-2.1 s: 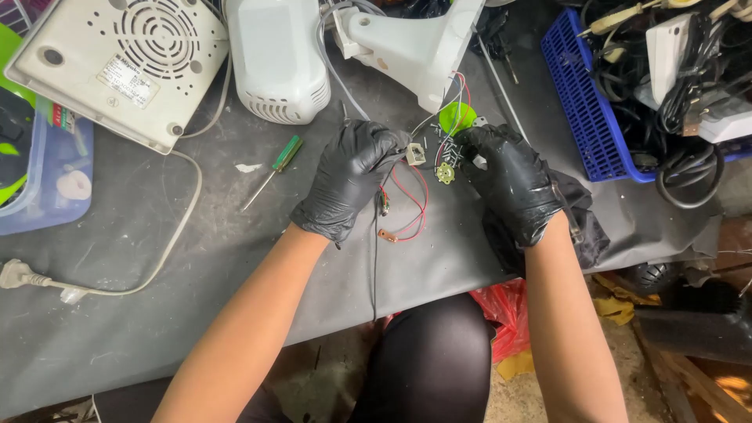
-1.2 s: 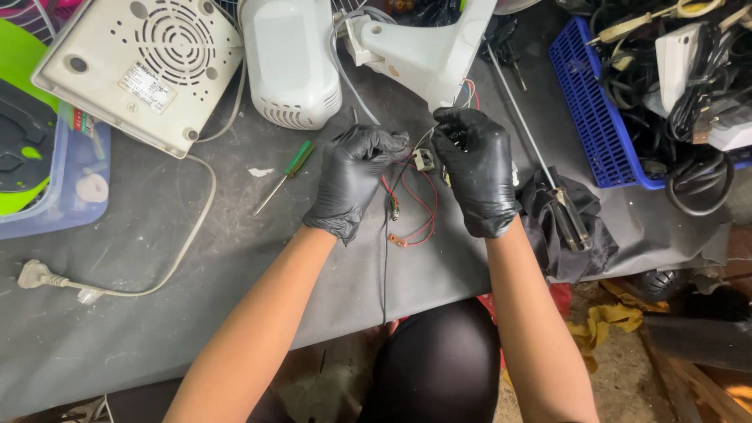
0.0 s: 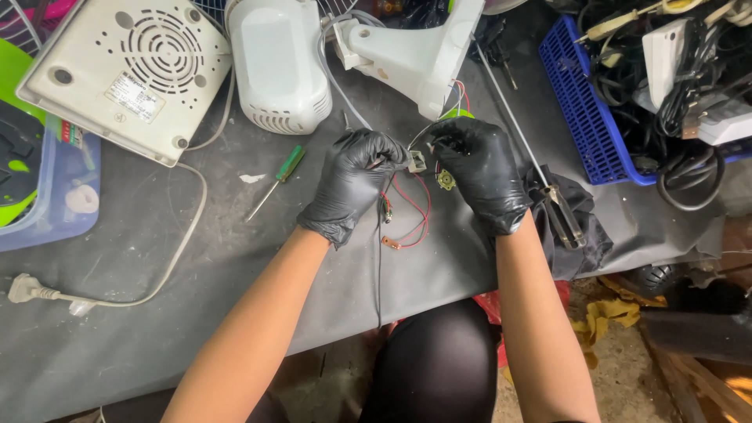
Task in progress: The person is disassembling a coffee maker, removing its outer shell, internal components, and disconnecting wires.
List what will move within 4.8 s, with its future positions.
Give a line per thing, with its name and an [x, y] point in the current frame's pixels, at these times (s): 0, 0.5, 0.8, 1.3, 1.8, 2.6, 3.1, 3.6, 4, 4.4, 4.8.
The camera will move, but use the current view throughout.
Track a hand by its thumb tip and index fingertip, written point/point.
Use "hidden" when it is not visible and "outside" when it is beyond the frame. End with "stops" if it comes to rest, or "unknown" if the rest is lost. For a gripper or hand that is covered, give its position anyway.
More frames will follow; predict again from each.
left hand: [400, 154]/[400, 159] [410, 150]/[410, 155] [410, 147]/[410, 150] [410, 148]/[409, 150] [406, 146]/[406, 153] [413, 152]/[405, 144] [401, 151]/[395, 142] stops
right hand: [428, 150]/[429, 135] [454, 144]/[466, 130] [453, 156]/[453, 137] [429, 148]/[438, 138] [472, 170]/[460, 148] [414, 144]/[442, 119] [396, 146]/[426, 119] [394, 144]/[418, 121] [397, 145]/[417, 122] [397, 145]/[417, 127] [393, 144]/[412, 128]

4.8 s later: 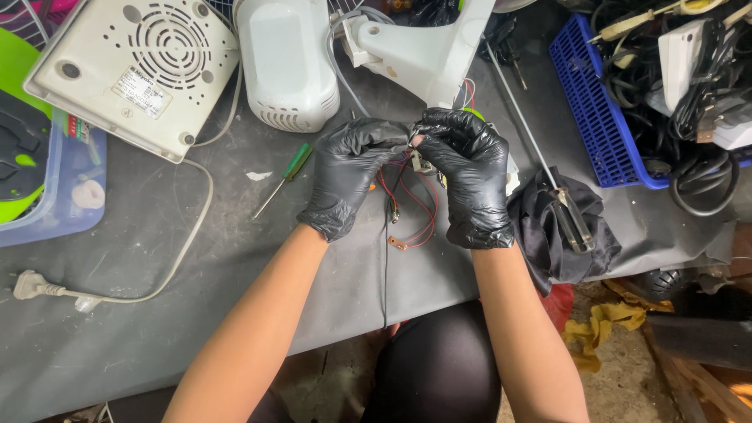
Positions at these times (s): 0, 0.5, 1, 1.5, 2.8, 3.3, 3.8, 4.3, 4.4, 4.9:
left hand: [406, 146]/[403, 134] [396, 125]/[391, 116] [406, 142]/[400, 127] [402, 146]/[398, 134] [267, 168]/[252, 160] [100, 216]/[97, 207] [67, 237]/[62, 233] [84, 235]/[79, 226] [86, 233]/[77, 220] outside
right hand: [406, 141]/[426, 126] [411, 142]/[433, 121] [412, 145]/[433, 121] [404, 147]/[425, 129] [246, 171]/[267, 144] [98, 225]/[89, 206] [98, 215]/[83, 211] [81, 241]/[71, 220] [73, 239]/[75, 217] [141, 237]/[141, 203]

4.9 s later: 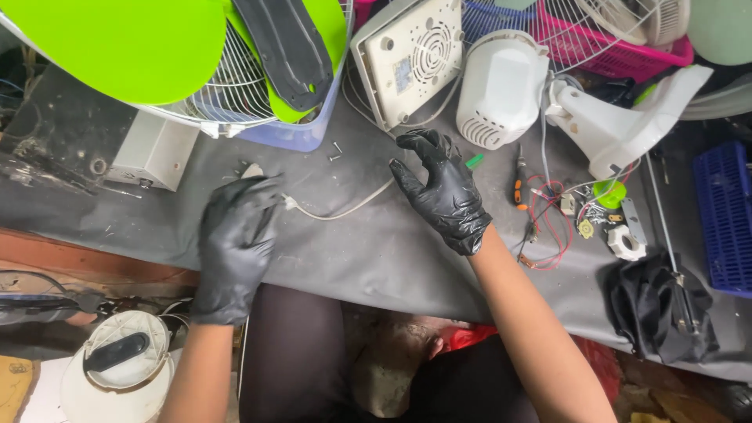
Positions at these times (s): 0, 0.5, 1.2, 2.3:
white coffee maker: [123, 374] [144, 354] [147, 354] [151, 344]
left hand: [294, 194]/[283, 186] [182, 335]/[97, 319] [142, 340]/[89, 324] [73, 349]/[74, 325]
right hand: [391, 163]/[397, 142] [428, 173]/[430, 148] [433, 179]/[429, 157] [424, 175]/[424, 154]

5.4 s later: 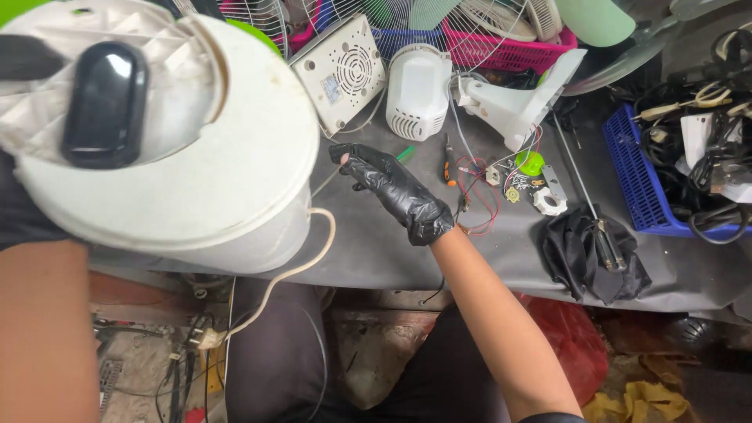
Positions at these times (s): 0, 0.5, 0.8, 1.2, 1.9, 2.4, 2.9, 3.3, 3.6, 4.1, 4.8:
white coffee maker: [188, 147] [336, 119] [364, 117] [368, 115] [374, 106] [383, 104] [359, 94] [351, 97] [346, 100] [352, 106] [355, 105]
cream cylindrical filter holder: hidden hidden hidden hidden hidden hidden hidden [306, 107] [303, 111] [308, 115] [322, 128]
left hand: [92, 97]/[117, 64] [214, 11]/[225, 12] outside [280, 55]/[288, 10] [379, 137]/[347, 106] [399, 47]/[364, 60] [344, 37]/[322, 13] [299, 117]/[275, 88] [300, 125]/[292, 113] [302, 109]/[295, 97] [346, 148]/[308, 125]
right hand: [345, 163]/[333, 154] [394, 142]/[391, 128] [367, 187]/[426, 102] [355, 166]/[430, 88] [335, 195]/[423, 107] [372, 176]/[424, 112] [399, 178]/[404, 117] [399, 167]/[400, 111] [349, 194]/[394, 108] [365, 191]/[401, 117] [376, 191]/[410, 119]

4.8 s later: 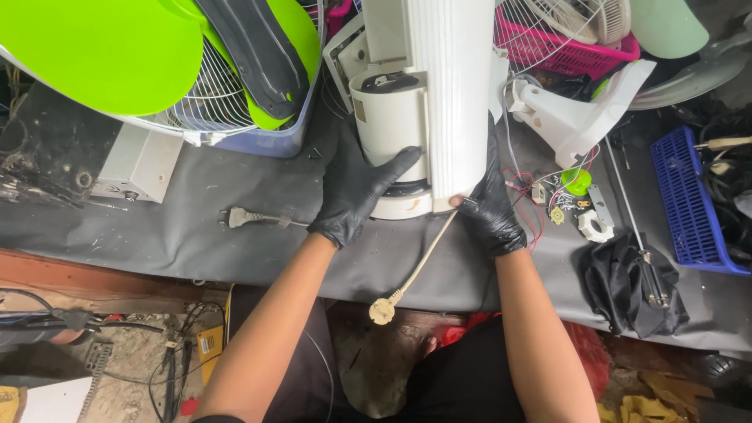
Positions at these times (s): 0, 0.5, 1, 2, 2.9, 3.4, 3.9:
white coffee maker: [432, 100] [434, 101] [437, 103] [430, 90] [440, 80] [425, 77] [429, 77]
cream cylindrical filter holder: [391, 123] [398, 121] [413, 135] [434, 127] [437, 130] [420, 133] [419, 139]
left hand: [423, 151]/[375, 119] [432, 150]/[378, 123] [426, 150]/[391, 109] [395, 116]/[333, 76] [389, 127]/[361, 80] [372, 122]/[357, 91] [402, 129]/[347, 72]
right hand: [442, 198]/[486, 119] [430, 181]/[497, 122] [452, 176]/[488, 138] [493, 154]/[480, 154] [472, 154]/[469, 148] [483, 147]/[490, 130] [404, 174]/[431, 117]

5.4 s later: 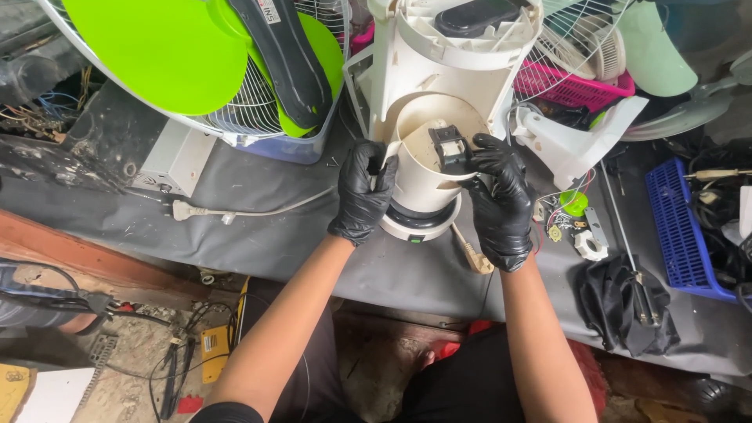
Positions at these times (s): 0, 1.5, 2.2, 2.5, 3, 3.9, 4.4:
cream cylindrical filter holder: [435, 153] [562, 187] [696, 201] [740, 204] [728, 196] [720, 175] [714, 175]
flat gray metal plate: [596, 227] [596, 227] hidden hidden hidden [636, 231] [548, 177]
left hand: [396, 156]/[387, 150] [515, 178]/[525, 153] [596, 216]/[606, 181] [634, 232]/[644, 178] [628, 246]/[648, 209] [643, 235]/[664, 204] [559, 188]/[561, 171]
right hand: [453, 170]/[463, 167] [623, 188]/[568, 179] [723, 223]/[751, 225] [712, 222]/outside [657, 199]/[731, 203] [685, 204]/outside [561, 175]/[575, 160]

